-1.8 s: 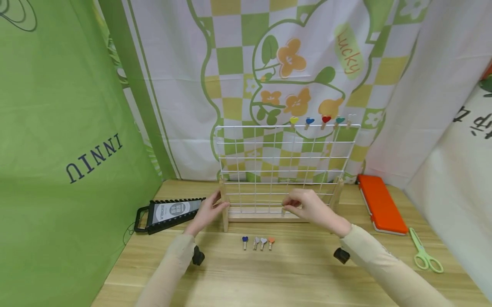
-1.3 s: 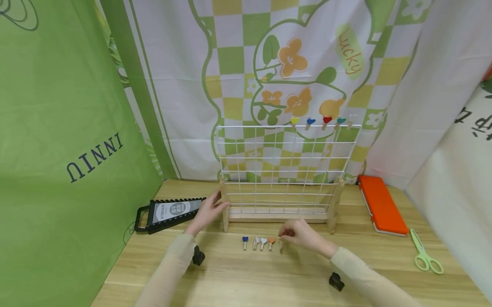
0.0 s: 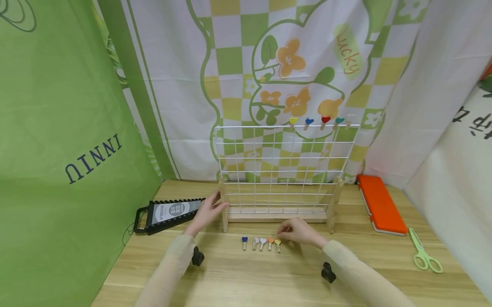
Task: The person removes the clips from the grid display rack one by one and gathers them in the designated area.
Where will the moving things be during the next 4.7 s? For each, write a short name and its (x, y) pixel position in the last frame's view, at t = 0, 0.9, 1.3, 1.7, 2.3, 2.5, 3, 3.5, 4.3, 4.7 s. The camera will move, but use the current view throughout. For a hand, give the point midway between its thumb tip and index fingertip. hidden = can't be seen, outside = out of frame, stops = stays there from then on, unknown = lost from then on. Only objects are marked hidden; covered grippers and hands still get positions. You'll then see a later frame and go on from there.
bright yellow heart clip: (292, 123) (292, 123) (292, 123) (292, 123) (292, 123) (293, 123) (291, 137) (286, 180) (286, 238) (284, 243)
right hand: (281, 234) (297, 138) (298, 118) (295, 121) (296, 121) (296, 121) (296, 135) (290, 179) (288, 231) (287, 237)

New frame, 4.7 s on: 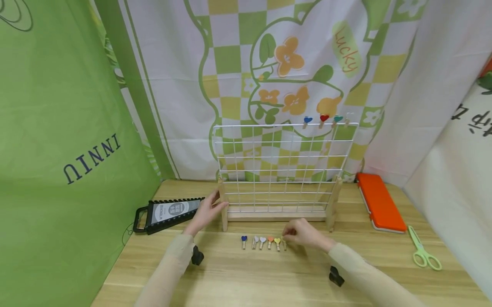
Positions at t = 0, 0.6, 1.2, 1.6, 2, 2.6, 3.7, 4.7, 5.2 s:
blue heart clip: (307, 122) (307, 122) (307, 122) (307, 122) (307, 122) (306, 121) (308, 146) (293, 220) (294, 241)
right hand: (286, 236) (285, 235) (289, 227) (298, 188) (313, 138) (309, 121) (311, 145) (295, 218) (295, 235)

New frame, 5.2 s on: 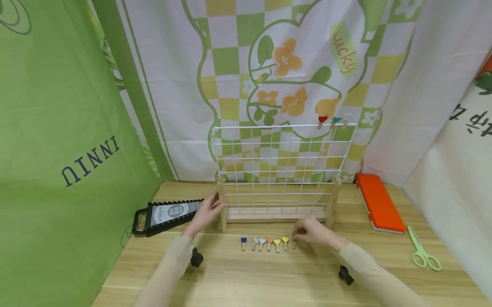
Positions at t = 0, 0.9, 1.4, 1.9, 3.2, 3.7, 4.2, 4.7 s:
red heart clip: (322, 121) (322, 121) (322, 121) (322, 121) (321, 123) (320, 122) (314, 145) (309, 180)
right hand: (295, 236) (293, 237) (302, 218) (312, 167) (324, 122) (325, 121) (318, 145) (312, 178)

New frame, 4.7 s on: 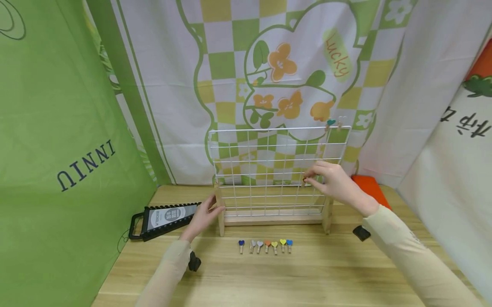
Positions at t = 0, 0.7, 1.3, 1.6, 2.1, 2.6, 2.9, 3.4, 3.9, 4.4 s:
red heart clip: (304, 182) (300, 225) (298, 244) stops
right hand: (308, 180) (301, 222) (299, 238) (299, 238) (298, 238) (303, 202) (317, 163) (335, 121) stops

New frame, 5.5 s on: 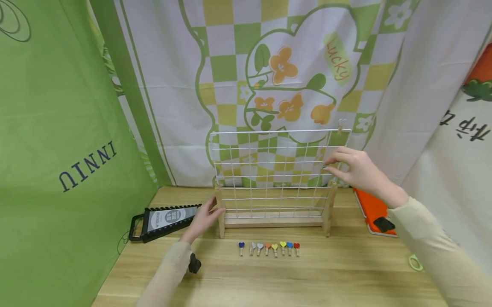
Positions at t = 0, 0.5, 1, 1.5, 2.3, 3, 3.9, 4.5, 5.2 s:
teal heart clip: (324, 168) (314, 205) (306, 235) (305, 247) stops
right hand: (327, 168) (316, 204) (309, 232) (307, 243) (303, 243) (306, 244) (317, 219) (348, 139) (344, 124)

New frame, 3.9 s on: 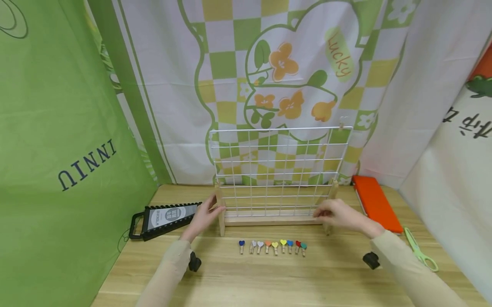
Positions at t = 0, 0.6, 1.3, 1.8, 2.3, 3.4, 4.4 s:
white heart clip: (342, 122) (342, 122) (342, 124) (342, 124) (343, 124) (321, 216) (312, 248)
right hand: (317, 218) (349, 137) (345, 121) (346, 122) (348, 122) (324, 212) (311, 242)

